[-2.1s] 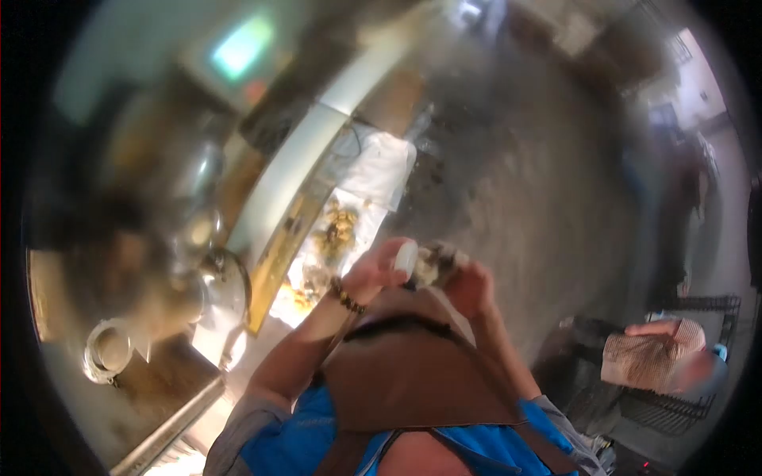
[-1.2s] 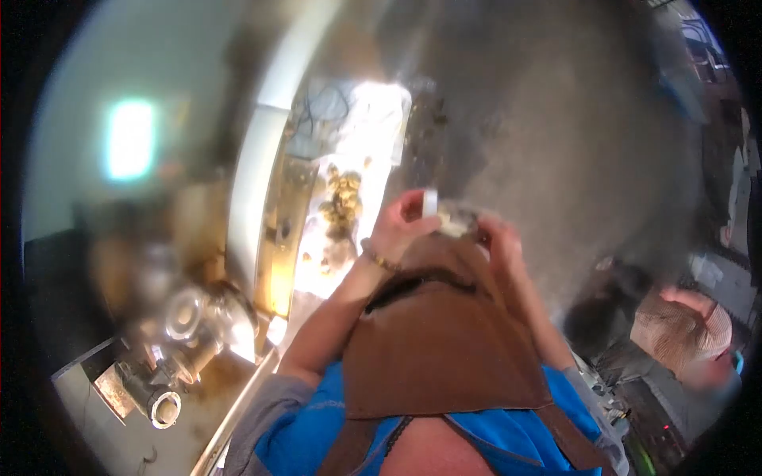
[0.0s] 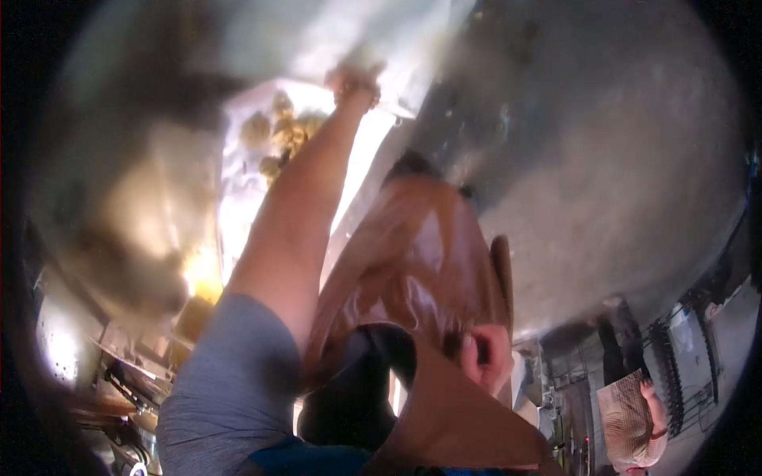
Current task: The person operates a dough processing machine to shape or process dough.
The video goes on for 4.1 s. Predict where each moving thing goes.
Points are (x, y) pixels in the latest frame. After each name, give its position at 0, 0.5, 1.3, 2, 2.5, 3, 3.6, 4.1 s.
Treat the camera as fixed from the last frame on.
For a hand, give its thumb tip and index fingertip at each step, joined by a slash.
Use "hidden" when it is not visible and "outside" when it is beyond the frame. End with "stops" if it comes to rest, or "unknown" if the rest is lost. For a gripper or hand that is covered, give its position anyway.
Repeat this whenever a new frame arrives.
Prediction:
small white plastic ring: (371, 90) (386, 50) (386, 50) (386, 50) hidden hidden hidden hidden
dough-covered conical nozzle: (329, 341) (328, 290) hidden hidden hidden hidden hidden hidden
left hand: (401, 74)/(360, 78) (297, 272)/(278, 258) unknown
right hand: (470, 340)/(474, 332) (455, 426)/(458, 410) (629, 472)/(627, 465) unknown

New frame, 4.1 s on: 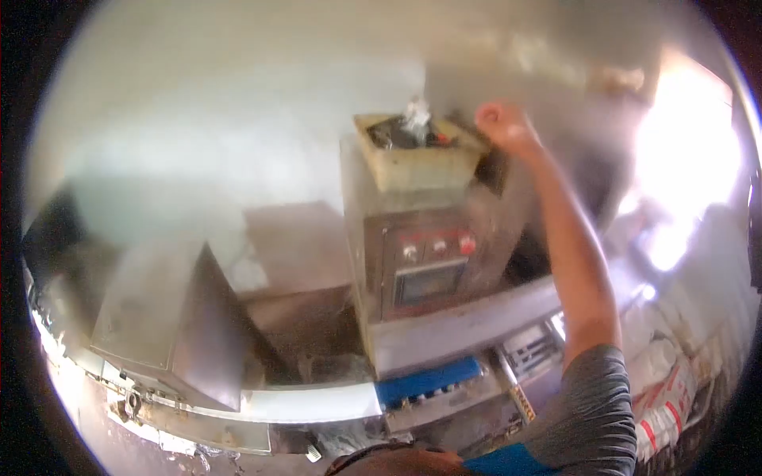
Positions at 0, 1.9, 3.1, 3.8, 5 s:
left hand: (319, 451)/(320, 447) outside unknown
right hand: (478, 122)/(480, 118) (309, 386)/(300, 388) unknown

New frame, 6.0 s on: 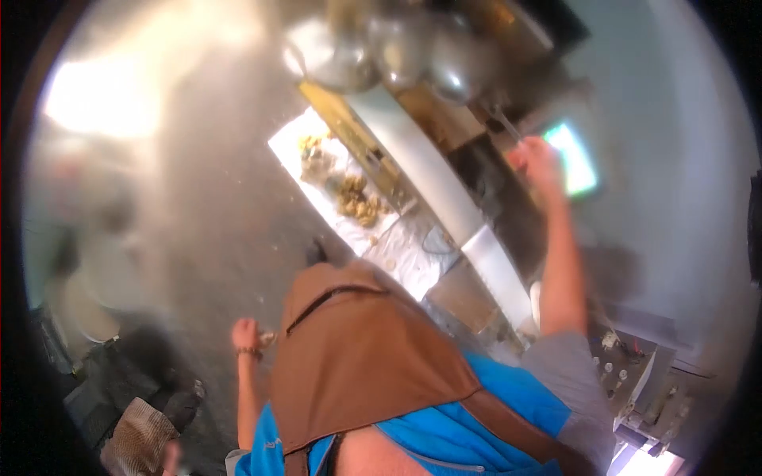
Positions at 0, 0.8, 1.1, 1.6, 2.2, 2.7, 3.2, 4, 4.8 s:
steel open-end wrench: (511, 129) (509, 148) (509, 156) (488, 138) (487, 130) (485, 132) (492, 134) (495, 129) (506, 126)
left hand: (253, 321)/(254, 325) (289, 274)/(283, 274) (264, 271)/(260, 271) (253, 283)/(248, 283) (265, 297)/(258, 296) (279, 277)/(273, 276) (329, 224)/(324, 219) (496, 75)/(486, 59) (498, 70)/(489, 58)
right hand: (523, 143)/(521, 149) (524, 143)/(525, 162) (510, 161)/(505, 172) (480, 147)/(472, 153) (478, 142)/(469, 147) (476, 142)/(471, 145) (488, 147)/(487, 154) (498, 140)/(494, 162) (517, 136)/(516, 160)

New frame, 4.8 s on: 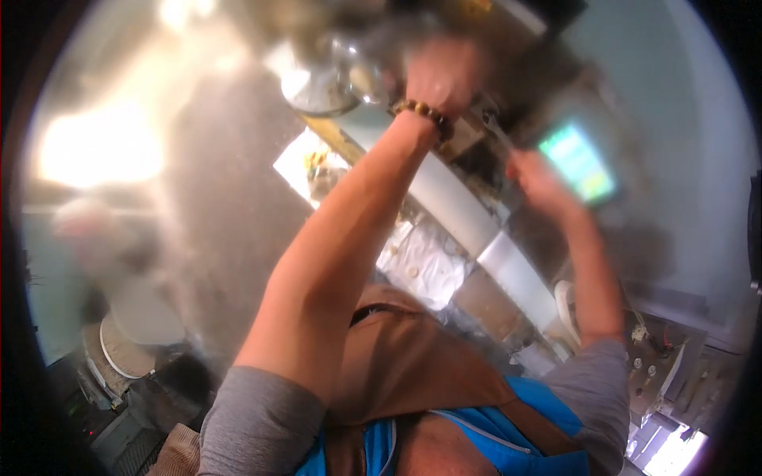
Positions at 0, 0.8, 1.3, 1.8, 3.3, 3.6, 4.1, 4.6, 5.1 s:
steel open-end wrench: (502, 138) (488, 153) (480, 161) (480, 139) (515, 138) (518, 159) (486, 144) (479, 140) (477, 137)
right hand: (516, 150)/(519, 177) (550, 130)/(554, 132) (475, 179)/(467, 185) (471, 153)/(463, 155) (531, 153)/(538, 158) (528, 177)/(531, 186) (483, 158)/(480, 163) (472, 153)/(465, 154) (471, 147)/(465, 144)

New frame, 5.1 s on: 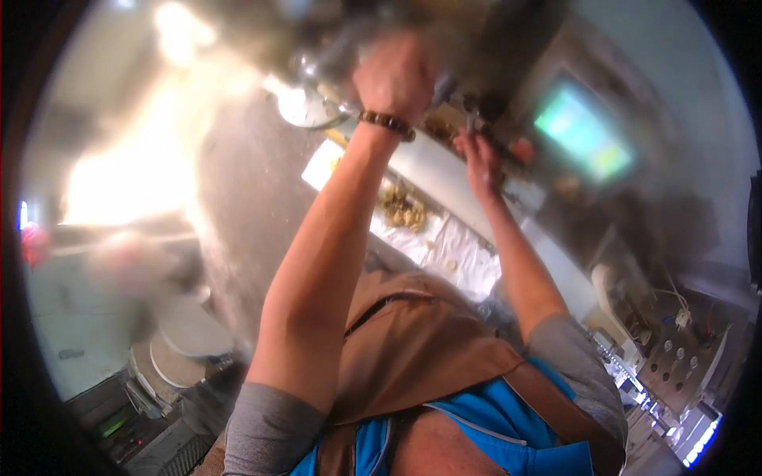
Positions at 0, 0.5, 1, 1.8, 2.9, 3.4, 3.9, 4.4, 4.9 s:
steel open-end wrench: (470, 124) (464, 122) (496, 128) (474, 130) (484, 129) (482, 142) (472, 127) (462, 121) (515, 119)
right hand: (465, 135)/(460, 132) (456, 132)/(454, 137) (515, 150)/(520, 151) (469, 139)/(464, 136) (491, 145)/(495, 149) (485, 165)/(485, 162) (467, 142)/(464, 136) (451, 123)/(447, 122) (521, 147)/(526, 154)

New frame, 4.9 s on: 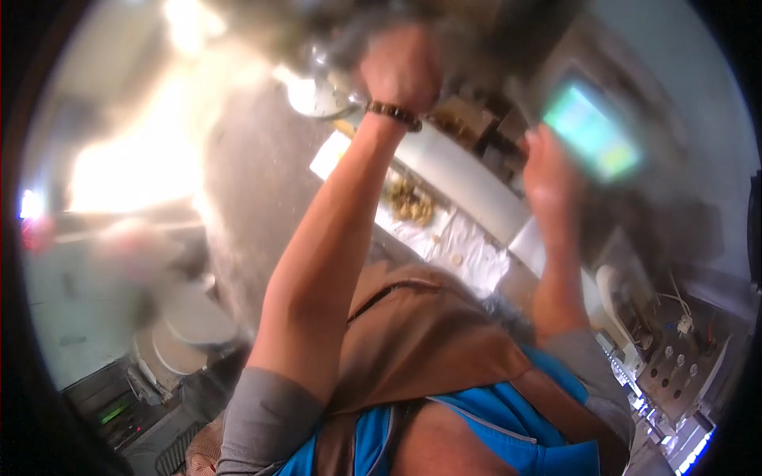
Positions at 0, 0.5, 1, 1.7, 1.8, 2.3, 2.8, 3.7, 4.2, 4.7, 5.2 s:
steel open-end wrench: (524, 113) (490, 123) (473, 114) (497, 128) (491, 130) (471, 115) (517, 110) (487, 120) (479, 120) (489, 119) (486, 127)
right hand: (529, 142)/(534, 148) (486, 137)/(485, 134) (462, 120)/(460, 118) (507, 148)/(512, 149) (494, 152)/(498, 154) (461, 118)/(458, 119) (511, 132)/(517, 141) (476, 126)/(476, 130) (471, 122)/(462, 127) (485, 136)/(491, 139) (477, 138)/(476, 143)

